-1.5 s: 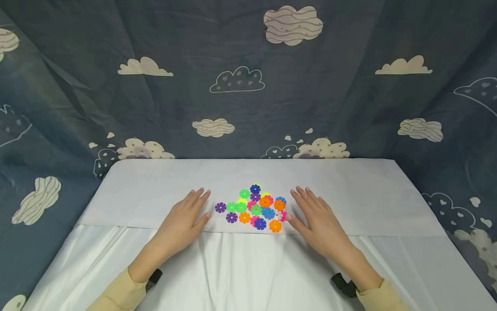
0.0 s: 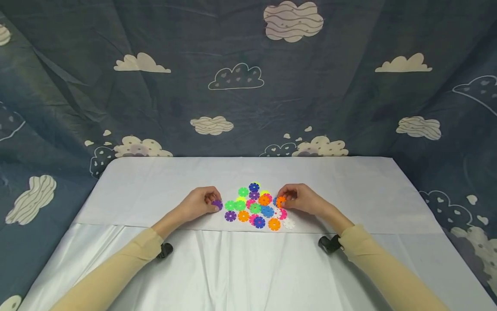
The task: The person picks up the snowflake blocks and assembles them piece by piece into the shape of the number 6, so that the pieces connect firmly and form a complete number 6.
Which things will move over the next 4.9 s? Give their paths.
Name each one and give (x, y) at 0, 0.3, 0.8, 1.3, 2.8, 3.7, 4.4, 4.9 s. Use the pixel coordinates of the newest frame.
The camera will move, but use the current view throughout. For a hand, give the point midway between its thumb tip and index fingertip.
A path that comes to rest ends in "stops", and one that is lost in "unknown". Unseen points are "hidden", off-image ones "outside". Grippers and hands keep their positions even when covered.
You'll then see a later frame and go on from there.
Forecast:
purple snowflake block: (217, 205) (217, 208) (222, 203) (232, 211) (247, 228) (246, 231) (247, 231) (242, 229)
orange snowflake block: (280, 201) (282, 202) (281, 206) (278, 212) (260, 222) (253, 226) (255, 221) (250, 218)
left hand: (228, 205) (227, 208) (229, 203) (240, 212) (255, 227) (255, 224) (256, 221) (252, 220)
right hand: (286, 202) (289, 202) (288, 205) (283, 211) (264, 222) (262, 228) (266, 220) (280, 210)

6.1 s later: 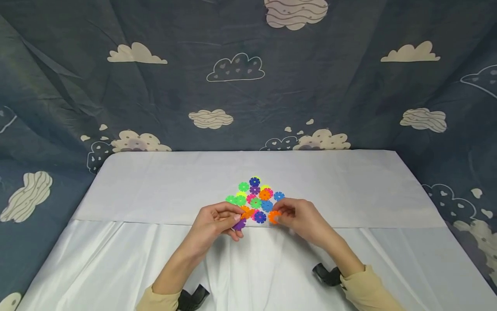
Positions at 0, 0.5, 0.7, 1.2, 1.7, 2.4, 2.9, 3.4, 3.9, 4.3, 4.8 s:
purple snowflake block: (239, 224) (241, 225) (243, 227) (246, 234) (245, 230) (246, 231) (246, 232) (246, 231) (245, 234) (243, 248) (242, 246)
orange snowflake block: (248, 213) (249, 215) (251, 218) (255, 225) (254, 224) (255, 226) (255, 226) (254, 226) (253, 225) (249, 237) (243, 235)
orange snowflake block: (274, 217) (270, 215) (268, 216) (267, 217) (266, 219) (265, 220) (266, 222) (265, 222) (262, 219) (255, 228) (249, 224)
left hand: (249, 215) (251, 217) (254, 218) (257, 224) (255, 220) (256, 221) (258, 223) (257, 221) (260, 222) (263, 227) (255, 224)
right hand: (282, 217) (275, 212) (275, 212) (272, 212) (271, 215) (270, 216) (270, 217) (269, 218) (268, 214) (263, 220) (287, 208)

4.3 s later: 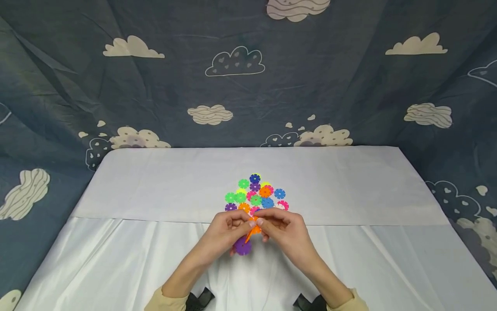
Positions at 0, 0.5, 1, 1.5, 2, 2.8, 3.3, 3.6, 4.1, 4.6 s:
orange snowflake block: (248, 236) (243, 233) (240, 229) (241, 229) (242, 232) (240, 237) stops
orange snowflake block: (255, 226) (248, 222) (244, 218) (245, 217) (246, 221) (247, 225) stops
white snowflake block: hidden (288, 219) (290, 218) (291, 218) (280, 209) (261, 218) (259, 221) stops
left hand: (263, 225) (255, 223) (250, 219) (250, 218) (251, 221) (253, 225) stops
right hand: (263, 218) (288, 206) (299, 215) (297, 217) (281, 210) (268, 217) (266, 221) (266, 220) (265, 223) (283, 209)

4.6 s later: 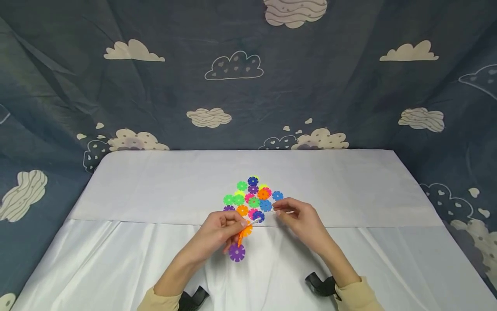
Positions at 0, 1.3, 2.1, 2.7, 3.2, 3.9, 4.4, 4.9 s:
purple snowflake block: (237, 252) (234, 249) (231, 251) (231, 254) (227, 256) (239, 268) stops
orange snowflake block: (240, 240) (237, 237) (235, 240) (235, 243) (233, 245) (238, 255) stops
orange snowflake block: (245, 229) (243, 226) (242, 230) (242, 233) (241, 236) (237, 243) (232, 246) (230, 243)
white snowflake block: (254, 221) (250, 218) (247, 221) (249, 225) (248, 228) (243, 232) (237, 234) (235, 231)
white snowflake block: hidden (276, 215) (266, 218) (263, 223) (260, 227) (250, 224) (243, 224) (241, 222)
left hand: (254, 227) (250, 225) (251, 226) (251, 230) (250, 232) (255, 225) (248, 225) (246, 221)
right hand: (281, 210) (282, 215) (269, 214) (267, 217) (263, 222) (259, 219) (281, 207) (283, 215)

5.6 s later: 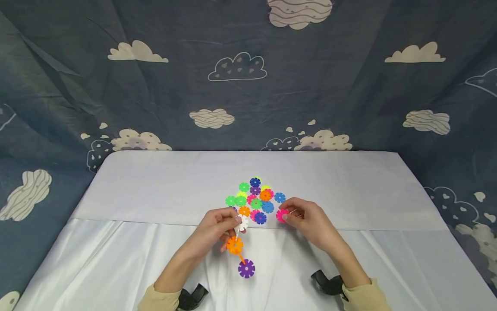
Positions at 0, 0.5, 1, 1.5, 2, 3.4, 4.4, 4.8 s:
purple snowflake block: (246, 269) (246, 275) (245, 278) (242, 279) (239, 283) (241, 281) (238, 268) (239, 267)
orange snowflake block: (241, 257) (242, 261) (240, 264) (239, 266) (236, 268) (238, 267) (233, 256) (234, 256)
white snowflake block: (242, 223) (246, 225) (247, 227) (246, 229) (246, 233) (247, 233) (236, 224) (236, 224)
pink snowflake block: (283, 216) (271, 217) (262, 220) (258, 224) (256, 228) (256, 227) (244, 217) (244, 216)
left hand: (248, 224) (253, 224) (254, 225) (255, 227) (254, 232) (255, 231) (245, 221) (245, 220)
right hand: (288, 214) (274, 214) (268, 220) (265, 224) (265, 229) (263, 227) (268, 215) (269, 218)

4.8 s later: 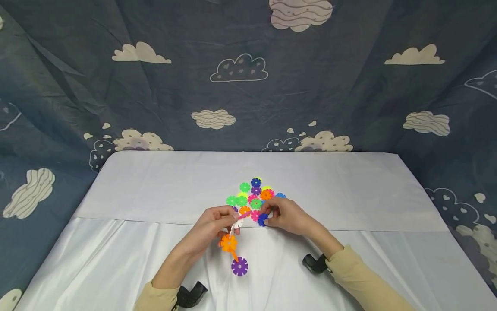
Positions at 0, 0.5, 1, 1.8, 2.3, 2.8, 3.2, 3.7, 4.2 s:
purple snowflake block: (240, 266) (241, 263) (233, 249) (236, 266) (230, 264) (243, 271) (247, 279) (251, 275) (251, 274)
orange snowflake block: (235, 255) (235, 252) (231, 243) (232, 255) (229, 254) (238, 260) (242, 272) (242, 268) (241, 267)
orange snowflake block: (228, 243) (227, 240) (230, 234) (228, 244) (228, 244) (232, 249) (234, 263) (232, 260) (231, 259)
white snowflake block: (231, 232) (230, 228) (232, 230) (234, 232) (233, 234) (235, 238) (235, 252) (232, 248) (229, 246)
white snowflake block: (237, 223) (236, 219) (237, 215) (241, 224) (239, 224) (240, 228) (236, 241) (229, 236) (228, 235)
pink snowflake block: (245, 215) (244, 212) (248, 215) (249, 219) (250, 223) (247, 222) (244, 232) (237, 225) (235, 223)
dark blue snowflake block: (263, 220) (265, 218) (266, 211) (264, 215) (260, 219) (257, 215) (251, 223) (242, 218) (241, 216)
left hand: (246, 220) (245, 216) (250, 216) (250, 221) (249, 223) (252, 218) (256, 225) (248, 220) (247, 217)
right hand: (269, 218) (271, 216) (271, 210) (267, 211) (265, 216) (265, 210) (262, 216) (280, 208) (274, 212)

